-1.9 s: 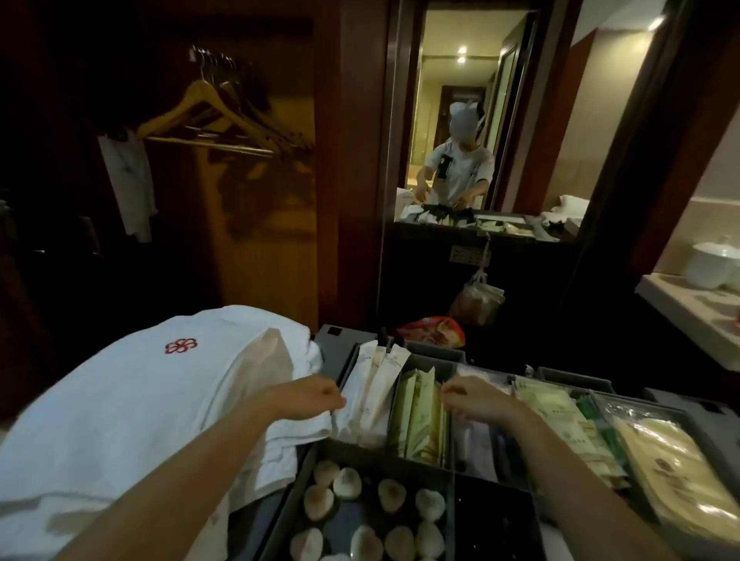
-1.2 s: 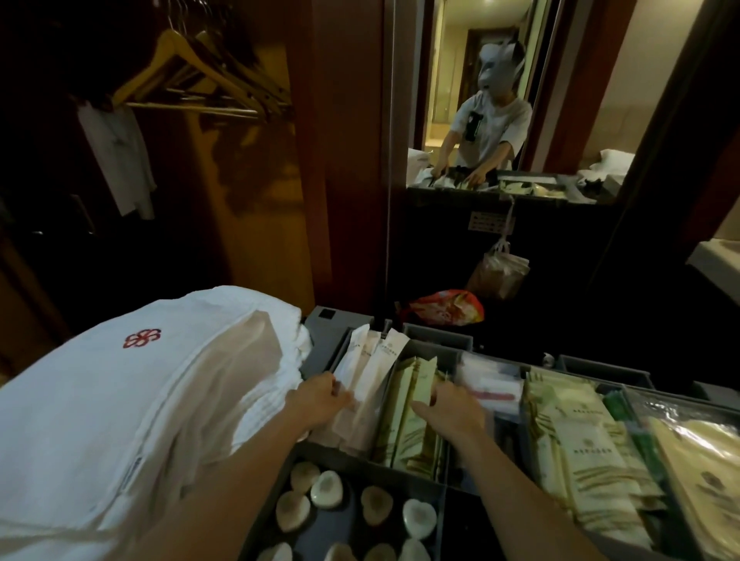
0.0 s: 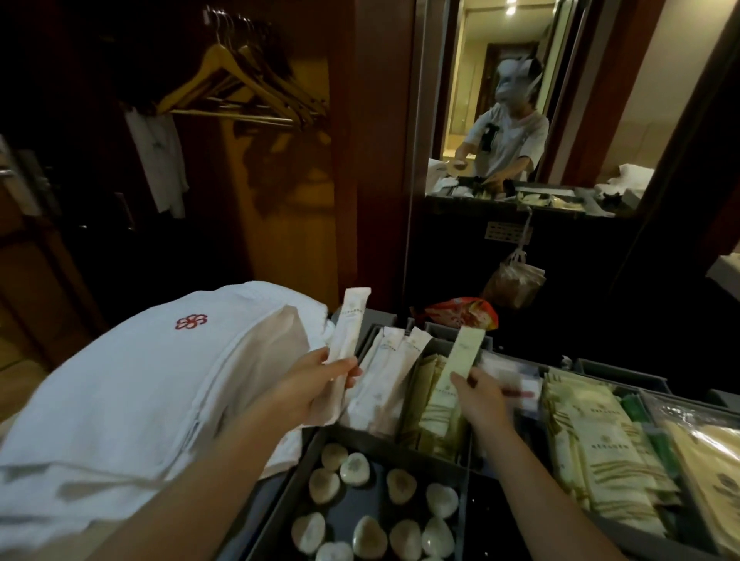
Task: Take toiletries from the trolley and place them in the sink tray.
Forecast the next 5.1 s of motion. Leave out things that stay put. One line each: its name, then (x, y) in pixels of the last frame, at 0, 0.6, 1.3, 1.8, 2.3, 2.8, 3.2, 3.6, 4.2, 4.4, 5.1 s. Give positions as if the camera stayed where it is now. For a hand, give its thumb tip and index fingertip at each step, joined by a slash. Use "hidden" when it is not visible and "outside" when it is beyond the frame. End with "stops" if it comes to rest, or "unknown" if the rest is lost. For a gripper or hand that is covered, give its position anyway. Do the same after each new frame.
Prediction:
long white toiletry packet: (342, 353) (85, 432) hidden hidden hidden hidden hidden hidden hidden hidden hidden
pale green striped toiletry packet: (452, 382) (215, 433) outside hidden hidden hidden hidden hidden hidden hidden hidden
left hand: (354, 360)/(354, 361) (88, 435)/(108, 455) unknown
right hand: (450, 372)/(447, 375) (206, 416)/(192, 427) outside unknown

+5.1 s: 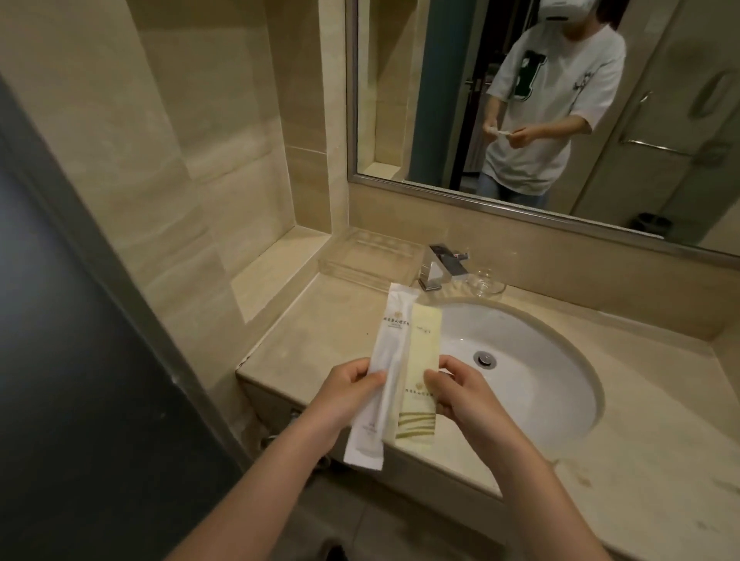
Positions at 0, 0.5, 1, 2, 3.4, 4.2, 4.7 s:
long white toiletry packet: (384, 376) (381, 287) (379, 279) (413, 269) (379, 279) (343, 281) (350, 300)
pale green striped toiletry packet: (421, 374) (392, 296) (387, 288) (420, 277) (390, 286) stops
clear acrylic drawer tray: (371, 263) (371, 263) (371, 263) (372, 262) (353, 297) stops
left hand: (386, 371)/(397, 367) (388, 293)/(394, 289) (380, 285)/(384, 286) (367, 271)/(370, 272) (362, 281)/(366, 280) (336, 269)/(326, 264) (342, 290)/(316, 265)
right hand: (426, 373)/(412, 369) (396, 291)/(390, 288) (383, 277)/(380, 271) (416, 268)/(415, 260) (384, 276)/(380, 269) (388, 267)/(386, 260) (382, 275)/(380, 269)

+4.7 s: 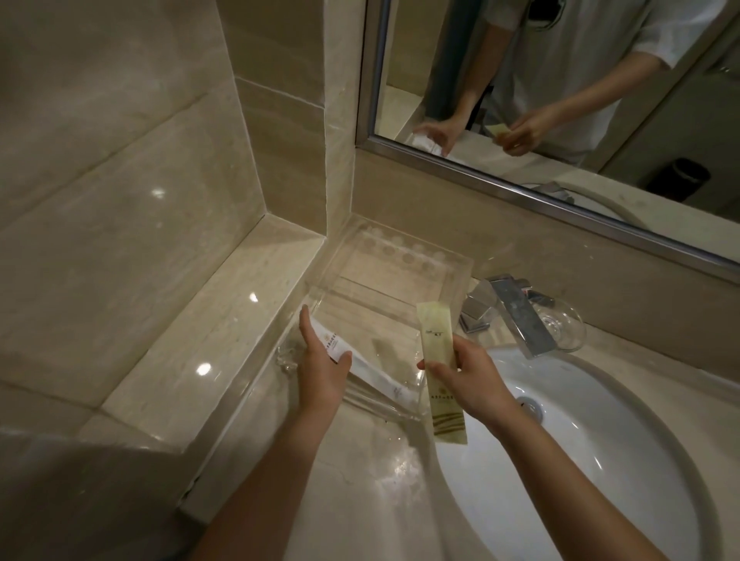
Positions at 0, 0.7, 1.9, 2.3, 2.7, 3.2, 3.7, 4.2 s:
pale green striped toiletry packet: (442, 371) (406, 343) (358, 355) (375, 362) (375, 362) hidden hidden hidden
left hand: (348, 353)/(304, 310) (353, 385)/(344, 357) (330, 393)/(329, 365) (346, 508)/(341, 484) outside unknown
right hand: (425, 360)/(421, 348) (403, 328)/(395, 336) (385, 358)/(374, 356) (389, 458)/(378, 462) outside unknown

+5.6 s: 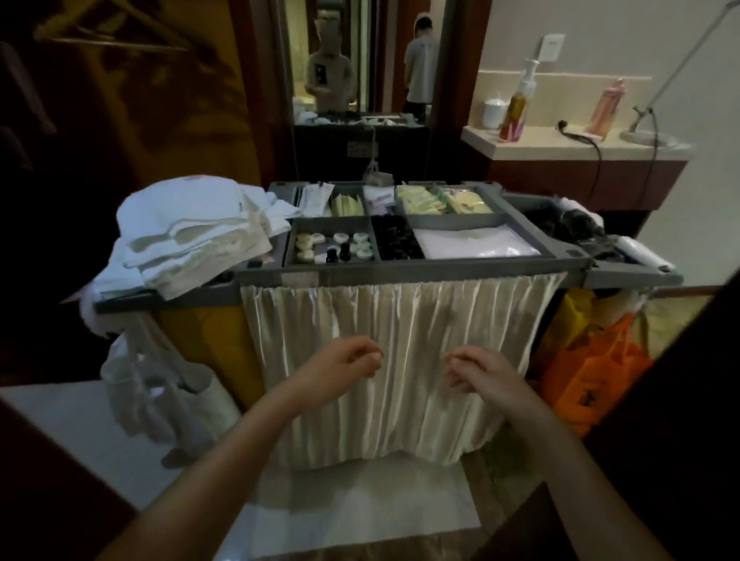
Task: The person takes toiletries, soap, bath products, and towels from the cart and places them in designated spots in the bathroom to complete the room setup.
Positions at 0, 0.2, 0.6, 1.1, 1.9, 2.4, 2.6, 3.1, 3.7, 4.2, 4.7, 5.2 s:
frosted packet with blue razor: hidden hidden hidden (379, 197) (377, 210) (368, 189) (354, 193) (355, 194) (353, 191) (322, 187) (277, 212) (266, 295)
small packet with pink nail file: hidden hidden (381, 197) (381, 197) (381, 197) (381, 197) (381, 197) (378, 196) (380, 197) (360, 181) (301, 199) (266, 256)
left hand: (378, 356)/(386, 360) (396, 280)/(401, 287) (384, 217)/(391, 219) (371, 200)/(371, 203) (367, 205)/(365, 201) (356, 192)/(365, 197) (352, 191)/(356, 195) (352, 192)/(355, 197) (351, 188)/(353, 194) (318, 179)/(321, 182) (272, 206)/(275, 201) (269, 285)/(264, 285)
right hand: (454, 363)/(439, 362) (456, 290)/(446, 290) (429, 229)/(423, 229) (398, 198)/(393, 199) (374, 214)/(377, 201) (374, 193)/(372, 181) (365, 197)/(358, 189) (380, 199)/(381, 185) (382, 191)/(389, 198) (360, 175)/(359, 176) (306, 195)/(301, 195) (274, 248)/(265, 253)

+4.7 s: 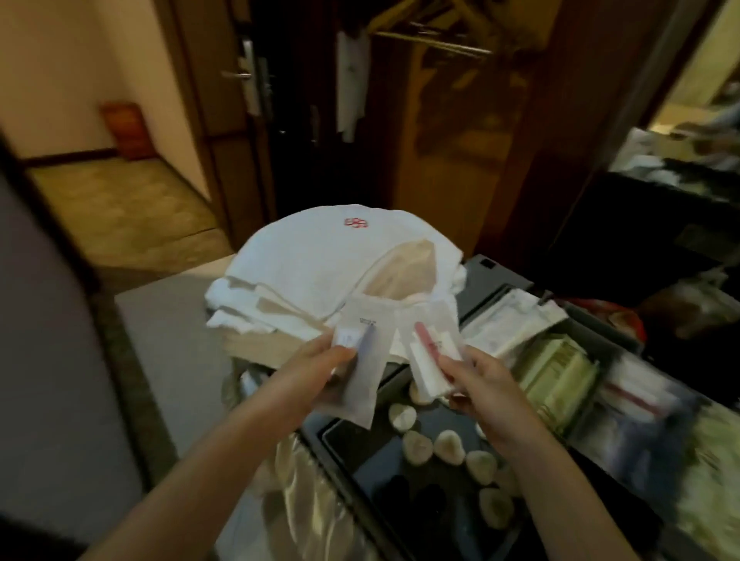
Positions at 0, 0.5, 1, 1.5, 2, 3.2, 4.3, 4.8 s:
frosted packet with blue razor: (357, 359) outside outside hidden hidden hidden hidden hidden
small packet with pink nail file: (432, 348) (239, 450) outside hidden hidden hidden hidden hidden
left hand: (352, 348)/(363, 342) outside/(133, 540) outside unknown
right hand: (437, 355)/(429, 348) (241, 459)/(233, 448) outside unknown

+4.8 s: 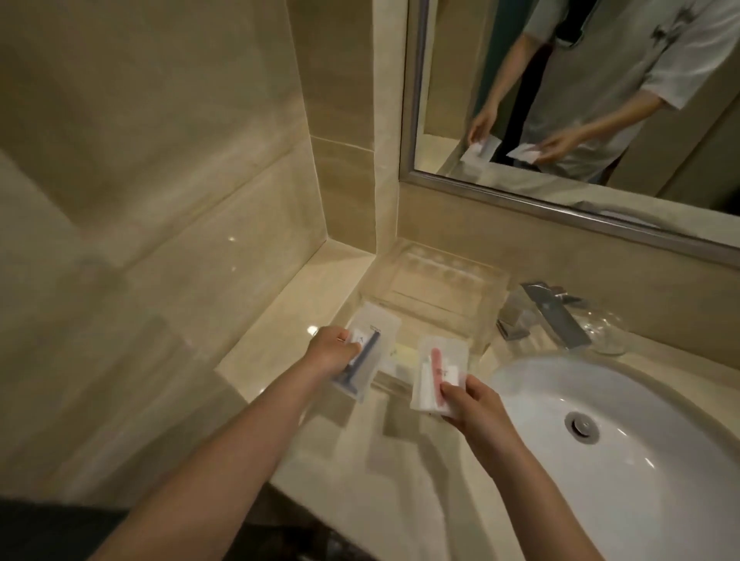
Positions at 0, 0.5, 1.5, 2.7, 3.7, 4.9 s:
frosted packet with blue razor: (364, 350) (378, 335) (380, 320) (368, 338) (368, 338) hidden
small packet with pink nail file: (441, 375) (427, 345) (397, 348) (397, 354) (397, 354) hidden
left hand: (354, 347)/(345, 347) (363, 320)/(363, 314) (379, 350)/(380, 320) (352, 465)/(353, 458) outside unknown
right hand: (442, 388)/(432, 384) (430, 352)/(426, 356) (403, 359)/(405, 361) (392, 454)/(395, 469) outside unknown

